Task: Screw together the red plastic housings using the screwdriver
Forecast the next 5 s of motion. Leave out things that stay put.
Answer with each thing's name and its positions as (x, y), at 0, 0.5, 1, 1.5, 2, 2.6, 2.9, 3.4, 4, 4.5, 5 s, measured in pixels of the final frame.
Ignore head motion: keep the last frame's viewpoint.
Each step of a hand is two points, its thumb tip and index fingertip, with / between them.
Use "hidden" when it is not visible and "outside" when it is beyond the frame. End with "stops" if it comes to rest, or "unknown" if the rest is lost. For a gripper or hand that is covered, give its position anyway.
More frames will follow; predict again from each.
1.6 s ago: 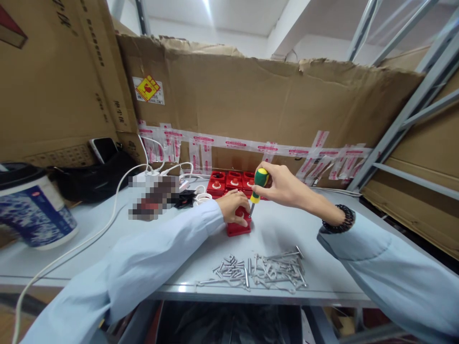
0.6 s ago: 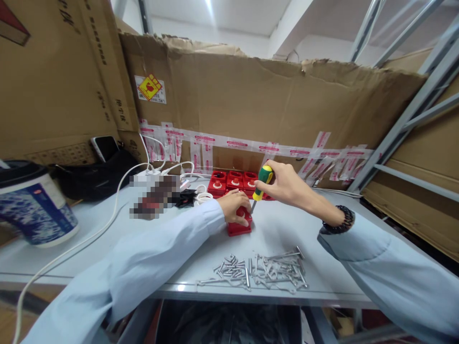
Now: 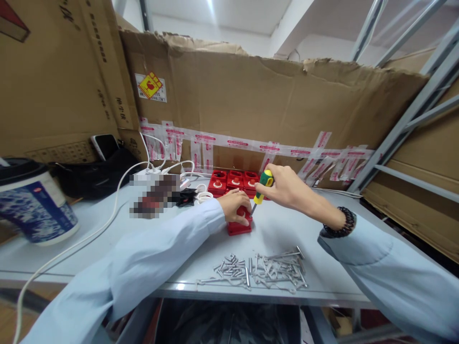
green and yellow screwdriver: (262, 188) (259, 189) (259, 190) (259, 189) (277, 173) (282, 187) (284, 192) (284, 217) stops
red housing cover with yellow label: (240, 216) (240, 216) (240, 216) (240, 216) (240, 216) (240, 216) (239, 207) (238, 194) (267, 192) (272, 187) (272, 188)
white plastic ring: hidden hidden hidden hidden hidden (236, 196) (235, 197) (232, 182) (261, 180) (266, 176) (267, 177)
black round component with red centre: hidden hidden hidden hidden hidden hidden hidden hidden (237, 196) (235, 198) (231, 188)
left hand: (249, 226)/(249, 216) (248, 226)/(250, 217) (249, 218)/(249, 214) (253, 218)/(251, 212) (252, 213)/(250, 212) (241, 241)/(242, 240) (237, 205)/(235, 185) (235, 190)/(232, 176) (250, 200)/(248, 173) (240, 202)/(241, 194) (234, 190)/(234, 183)
right hand: (257, 183)/(267, 183) (259, 190)/(257, 184) (250, 182)/(254, 177) (257, 183)/(254, 176) (275, 162)/(276, 150) (285, 175)/(290, 169) (284, 183)/(285, 178) (284, 225)/(284, 214) (268, 196)/(263, 194) (272, 191)/(268, 190) (273, 191)/(269, 190)

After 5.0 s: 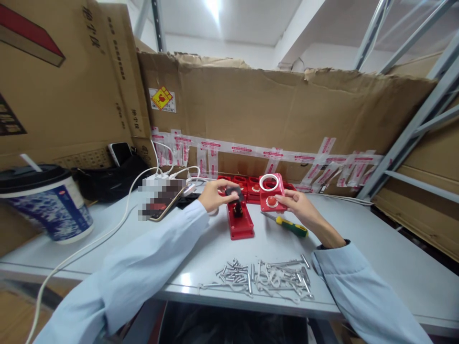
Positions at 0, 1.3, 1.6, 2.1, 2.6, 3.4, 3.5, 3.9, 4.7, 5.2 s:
red housing cover with yellow label: (272, 193) (266, 196) (260, 201) (256, 210) (260, 224) (257, 214) stops
white plastic ring: (269, 183) (263, 187) (255, 193) (249, 203) (252, 212) (248, 210) (249, 208) (247, 212) stops
black round component with red centre: (234, 193) (191, 200) stops
left hand: (237, 195)/(237, 188) (199, 206)/(201, 202) (240, 208)/(242, 193) (250, 214)/(258, 195) (251, 227)/(259, 197) (248, 220)/(257, 196) (248, 219)/(258, 197) (244, 210)/(247, 191) (247, 218)/(248, 200) (247, 218)/(244, 207)
right hand: (275, 197)/(271, 196) (270, 201)/(267, 200) (264, 207)/(261, 204) (265, 207)/(257, 202) (270, 220)/(253, 217) (257, 223)/(262, 194) (257, 223)/(263, 194) (255, 224)/(258, 197) (254, 226)/(259, 196) (253, 227)/(256, 200)

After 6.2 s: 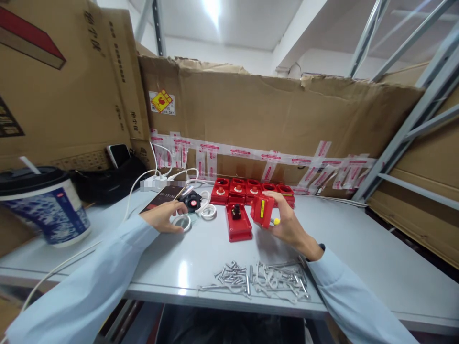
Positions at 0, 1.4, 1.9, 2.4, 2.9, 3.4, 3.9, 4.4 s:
red housing cover with yellow label: (263, 209) (277, 198) (275, 201) (273, 202) (256, 219) (260, 207) (263, 206) (266, 214)
red housing base with black terminal block: (239, 223) (243, 234) stops
white plastic ring: (182, 224) (207, 210) (207, 210) (207, 210) (207, 210) (210, 215) (212, 220) (254, 214)
left hand: (182, 229)/(186, 215) (225, 238)/(231, 239) (238, 243)/(240, 219) (235, 238)/(242, 213) (240, 222)/(245, 216) (218, 229)/(220, 214) (217, 230)/(218, 217) (256, 227)/(257, 201)
right hand: (259, 221)/(265, 193) (271, 204)/(287, 190) (267, 209)/(281, 192) (268, 207)/(278, 189) (255, 236)/(265, 203) (260, 221)/(269, 194) (260, 219)/(277, 189) (258, 231)/(273, 197)

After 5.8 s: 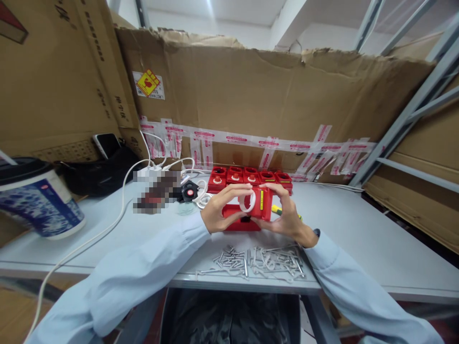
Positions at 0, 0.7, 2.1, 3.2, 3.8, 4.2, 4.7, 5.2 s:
left hand: (247, 215)/(254, 192) (246, 220)/(253, 190) (247, 202)/(246, 195) (248, 212)/(248, 187) (250, 214)/(248, 187) (247, 217)/(255, 190) (247, 215)/(249, 183) (245, 211)/(248, 185)
right hand: (255, 219)/(267, 186) (255, 220)/(268, 187) (261, 216)/(259, 210) (254, 222)/(270, 192) stops

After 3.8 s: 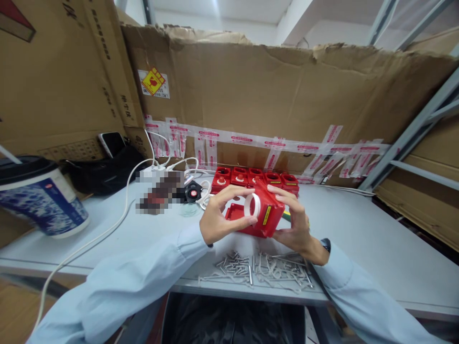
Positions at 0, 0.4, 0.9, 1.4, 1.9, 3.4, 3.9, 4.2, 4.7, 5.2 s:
left hand: (257, 221)/(255, 191) (254, 223)/(263, 195) (253, 221)/(256, 187) (252, 217)/(256, 189) (253, 225)/(258, 198) (250, 215)/(255, 196) (246, 206)/(249, 188) (250, 217)/(252, 190) (250, 214)/(251, 194) (250, 219)/(255, 192)
right hand: (260, 231)/(278, 198) (260, 229)/(279, 197) (261, 229)/(279, 195) (260, 228)/(278, 196) (259, 227)/(275, 196) stops

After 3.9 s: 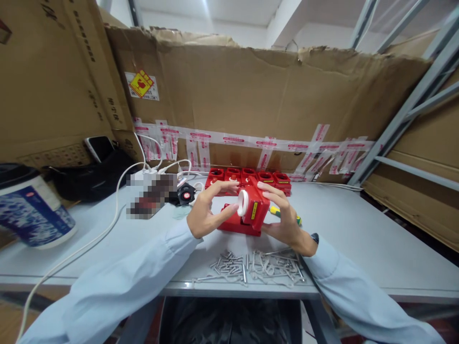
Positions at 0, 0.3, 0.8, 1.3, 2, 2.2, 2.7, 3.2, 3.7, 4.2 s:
red housing cover with yellow label: (253, 209) (253, 207) (251, 211) (255, 208) (252, 210) (253, 210) (260, 221) (266, 248) (261, 193) (275, 186)
white plastic ring: (242, 203) (243, 201) (241, 205) (243, 203) (241, 206) (241, 206) (247, 221) (251, 236) (257, 186) (267, 182)
left hand: (237, 206)/(239, 188) (241, 216)/(242, 190) (242, 213)/(242, 193) (241, 218)/(246, 192) (242, 219)/(242, 195) (242, 220)/(244, 195) (245, 235)/(253, 208) (248, 248)/(258, 224) (211, 181)/(221, 172) (191, 211)/(184, 203)
right hand: (252, 222)/(264, 196) (253, 220)/(263, 195) (252, 222)/(262, 196) (251, 223)/(263, 194) (251, 227)/(259, 195) (252, 231)/(261, 192) (265, 246)/(257, 196) (274, 233)/(254, 223) (264, 203)/(273, 177) (266, 194)/(283, 173)

